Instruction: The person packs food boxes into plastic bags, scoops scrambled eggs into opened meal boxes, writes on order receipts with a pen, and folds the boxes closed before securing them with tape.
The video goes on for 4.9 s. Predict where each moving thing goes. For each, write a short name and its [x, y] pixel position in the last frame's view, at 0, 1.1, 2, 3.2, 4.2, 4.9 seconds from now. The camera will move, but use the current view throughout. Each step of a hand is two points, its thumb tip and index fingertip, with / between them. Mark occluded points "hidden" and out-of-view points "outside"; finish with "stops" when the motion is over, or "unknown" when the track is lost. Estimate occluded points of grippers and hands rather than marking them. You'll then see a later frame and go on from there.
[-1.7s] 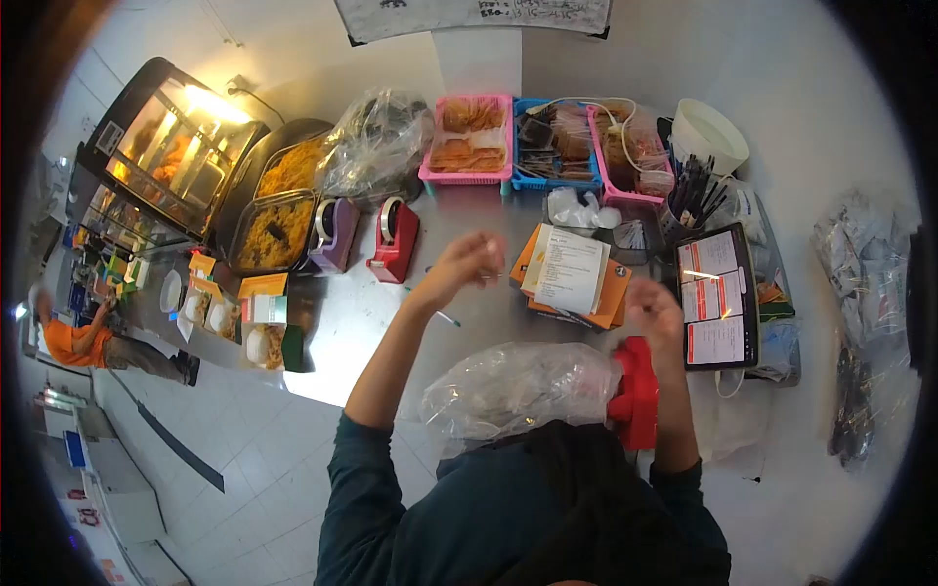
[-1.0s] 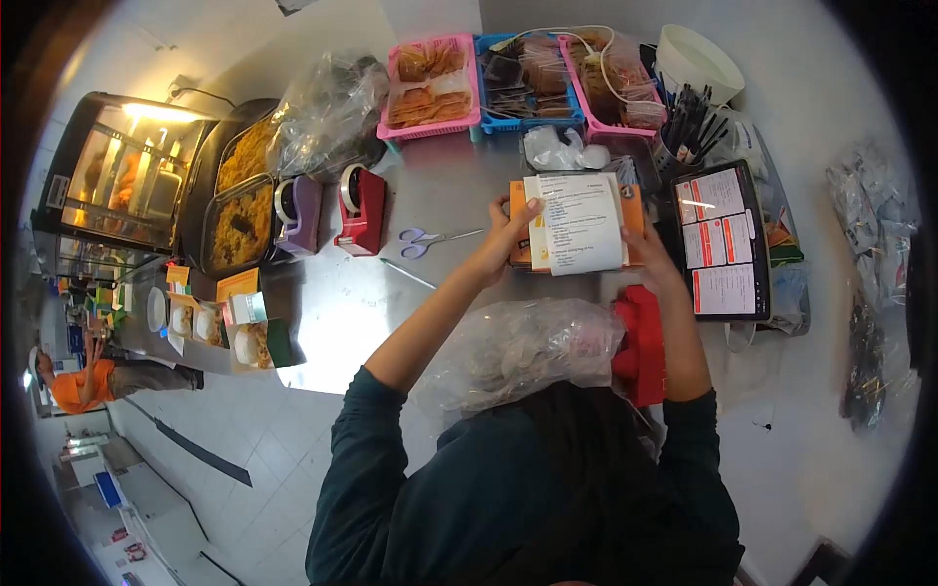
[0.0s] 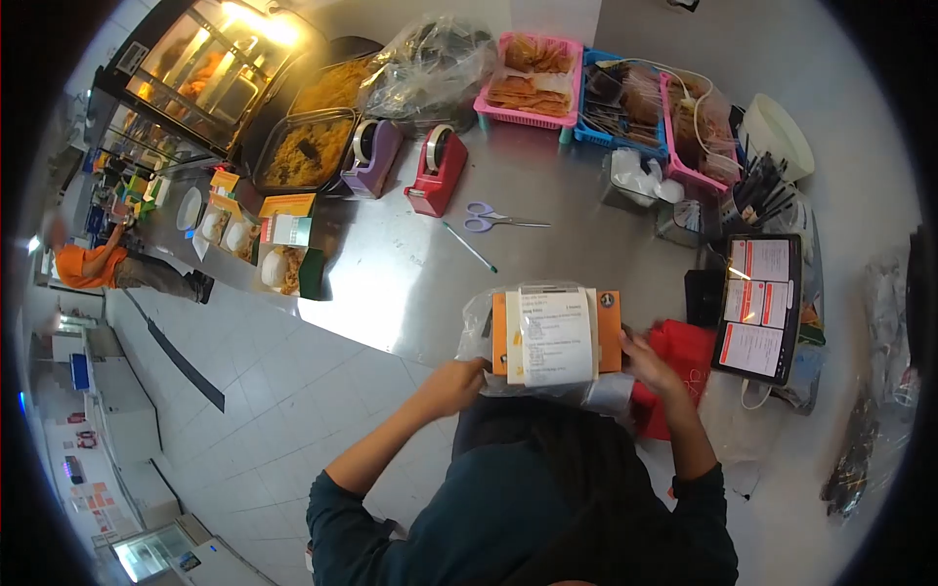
stack of orange and cream food boxes with receipt: [555, 337] [569, 339] [558, 337] [540, 397] [540, 304] [551, 271]
clear plastic bag: [531, 344] [567, 338] [549, 335] [542, 364] [544, 285] [535, 266]
left hand: [480, 383]/[488, 362] [570, 388]/[608, 336] [578, 384]/[603, 310] [566, 354]/[585, 331] [486, 264]/[479, 239] [536, 241]/[534, 242]
right hand: [624, 326]/[606, 325] [665, 345]/[668, 325] [628, 369]/[631, 353] [564, 327]/[599, 254] [630, 294]/[655, 167] [613, 415]/[632, 350]

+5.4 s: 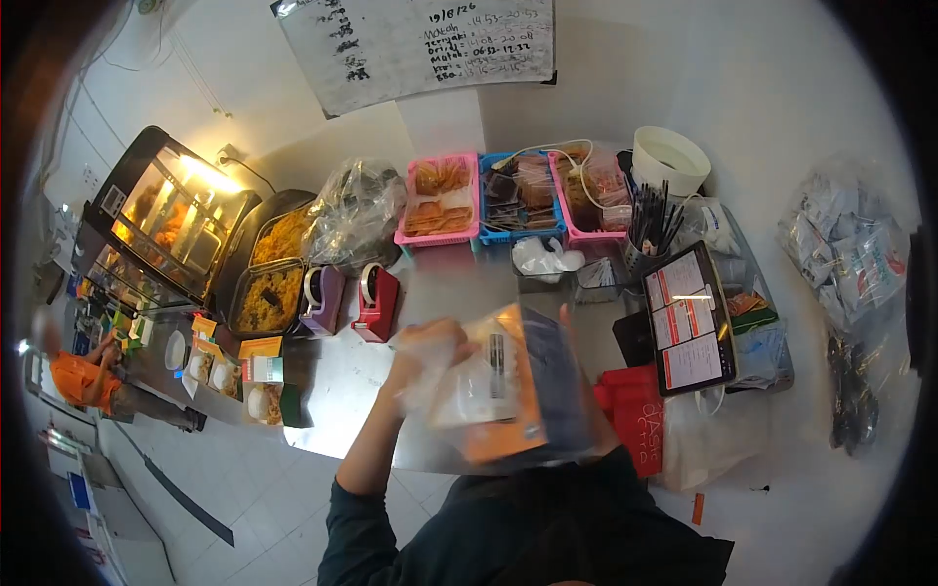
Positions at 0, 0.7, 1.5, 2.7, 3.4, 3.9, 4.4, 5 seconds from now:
stack of orange and cream food boxes with receipt: [506, 388] [492, 343] stops
clear plastic bag: [491, 388] [493, 348] stops
left hand: [473, 353]/[453, 351] [499, 334]/[485, 330] [479, 357]/[475, 347] [464, 339]/[450, 326] [467, 366]/[450, 357] [361, 321]/[367, 321] [361, 335]/[359, 343] [356, 321]/[348, 307]
right hand: [551, 330]/[537, 345] [590, 265]/[588, 263] [512, 307]/[502, 296] [484, 353]/[479, 343] [484, 352]/[483, 346] outside outside [625, 423]/[630, 414]

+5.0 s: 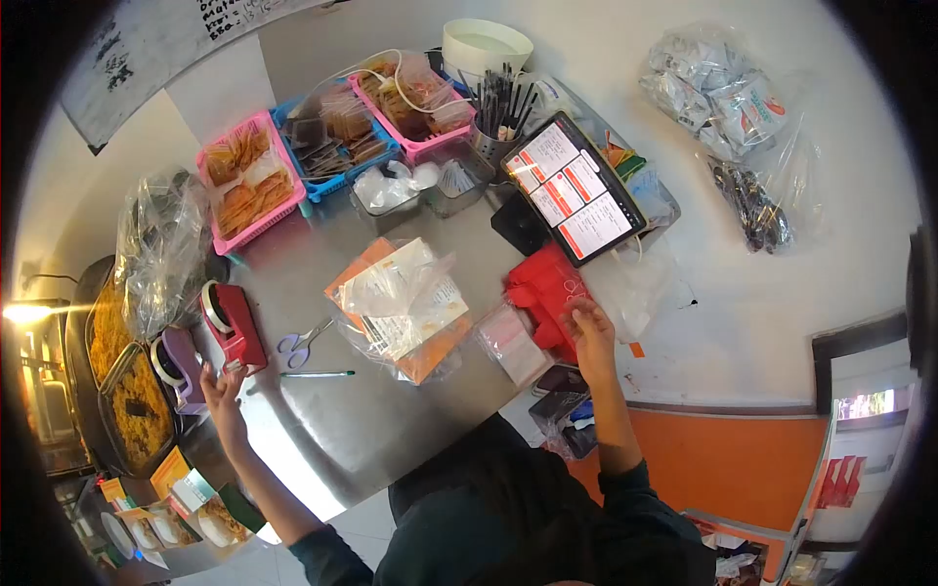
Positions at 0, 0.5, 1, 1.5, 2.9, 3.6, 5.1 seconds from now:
stack of orange and cream food boxes with receipt: [402, 308] [402, 308] [402, 308] [491, 333] [786, 430] [728, 441] outside
clear plastic bag: [402, 308] [402, 308] [402, 308] [490, 336] [783, 435] [727, 446] outside
left hand: [234, 375]/[213, 364] [242, 385]/[221, 394] [324, 391]/[316, 382] [444, 345]/[373, 299] [787, 429]/[807, 396] [756, 422]/[762, 398] outside/[716, 579]
right hand: [581, 311]/[576, 300] [577, 250]/[599, 243] [457, 308]/[474, 259] [505, 410]/[518, 403] [786, 473]/[777, 472] [730, 462]/[725, 460] outside

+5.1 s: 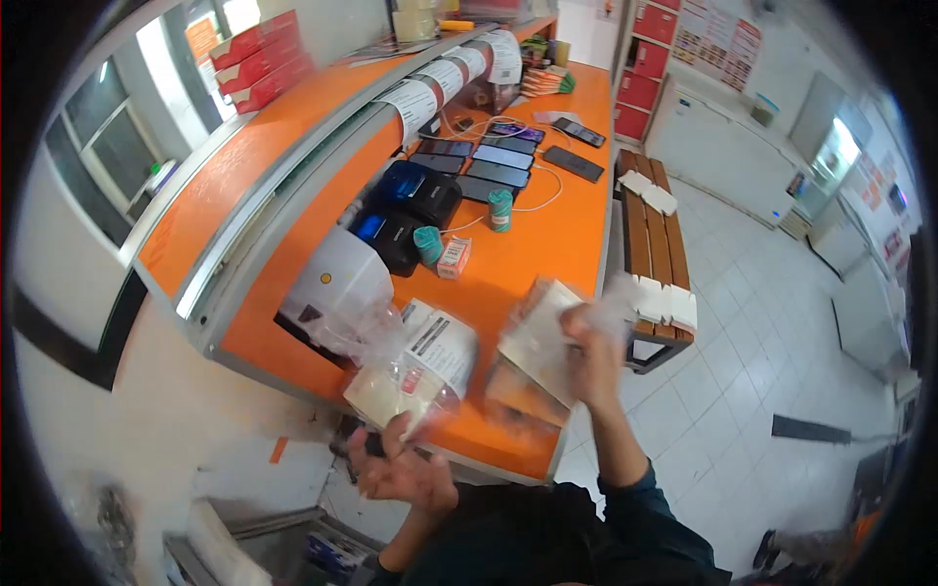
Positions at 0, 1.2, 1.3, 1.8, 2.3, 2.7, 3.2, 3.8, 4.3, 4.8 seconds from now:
stack of orange and cream food boxes with receipt: [539, 356] [530, 339] [529, 341] [542, 321] stops
clear plastic bag: [550, 349] [534, 323] [534, 329] [535, 308] stops
left hand: [436, 454]/[372, 461] [515, 310]/[463, 284] [508, 319]/[479, 297] [346, 487]/[336, 467] [266, 457]/[268, 442] [225, 400]/[218, 395] [203, 343]/[177, 350] [153, 286]/[120, 298] [145, 292]/[121, 289] [140, 293]/[138, 290]
right hand: [571, 334]/[565, 330] [561, 284]/[568, 274] [555, 289]/[559, 278] [495, 401]/[491, 359] [477, 384]/[488, 350] [213, 330]/[195, 282] [156, 167]/[194, 138] [168, 206]/[181, 169] stops

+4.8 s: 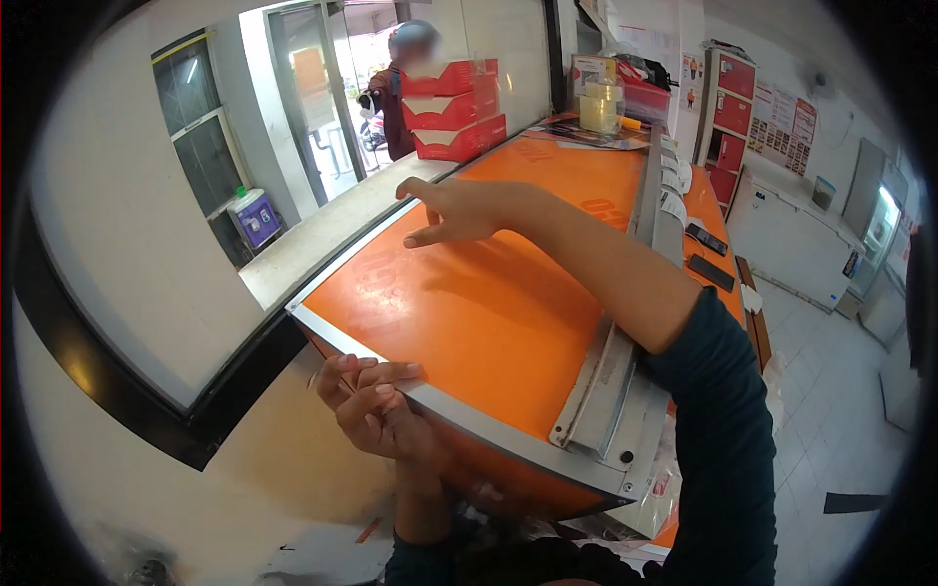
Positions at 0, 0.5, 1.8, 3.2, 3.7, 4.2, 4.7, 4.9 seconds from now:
stack of orange and cream food boxes with receipt: [752, 422] [752, 422] [752, 422] [752, 422] [744, 437] [793, 191] [430, 175] [412, 173]
clear plastic bag: [760, 412] [760, 412] [760, 412] [760, 412] [755, 428] [807, 196] [417, 161] [398, 159]
long white receipt with QR code: hidden hidden [836, 429] [735, 448] [759, 447] [851, 277] [379, 155] [370, 157]
left hand: [402, 395]/[384, 383] [411, 380]/[352, 371] [844, 443]/[848, 414] [708, 509]/[690, 497] [705, 484]/[685, 480] [786, 380]/[756, 350] outside/[319, 581] outside
right hand: [408, 247]/[409, 195] [375, 176]/[369, 125] [824, 441]/[824, 415] [732, 512]/[722, 510] [768, 390]/[760, 383] unknown

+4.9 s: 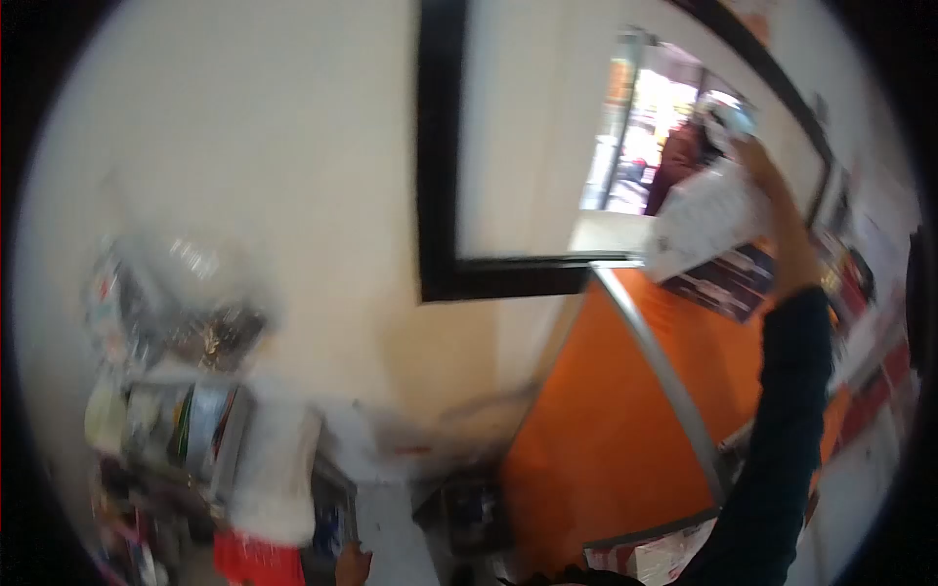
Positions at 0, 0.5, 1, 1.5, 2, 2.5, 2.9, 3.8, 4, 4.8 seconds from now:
left hand: [372, 551]/[358, 540] outside unknown
right hand: [731, 128]/[740, 130] outside unknown

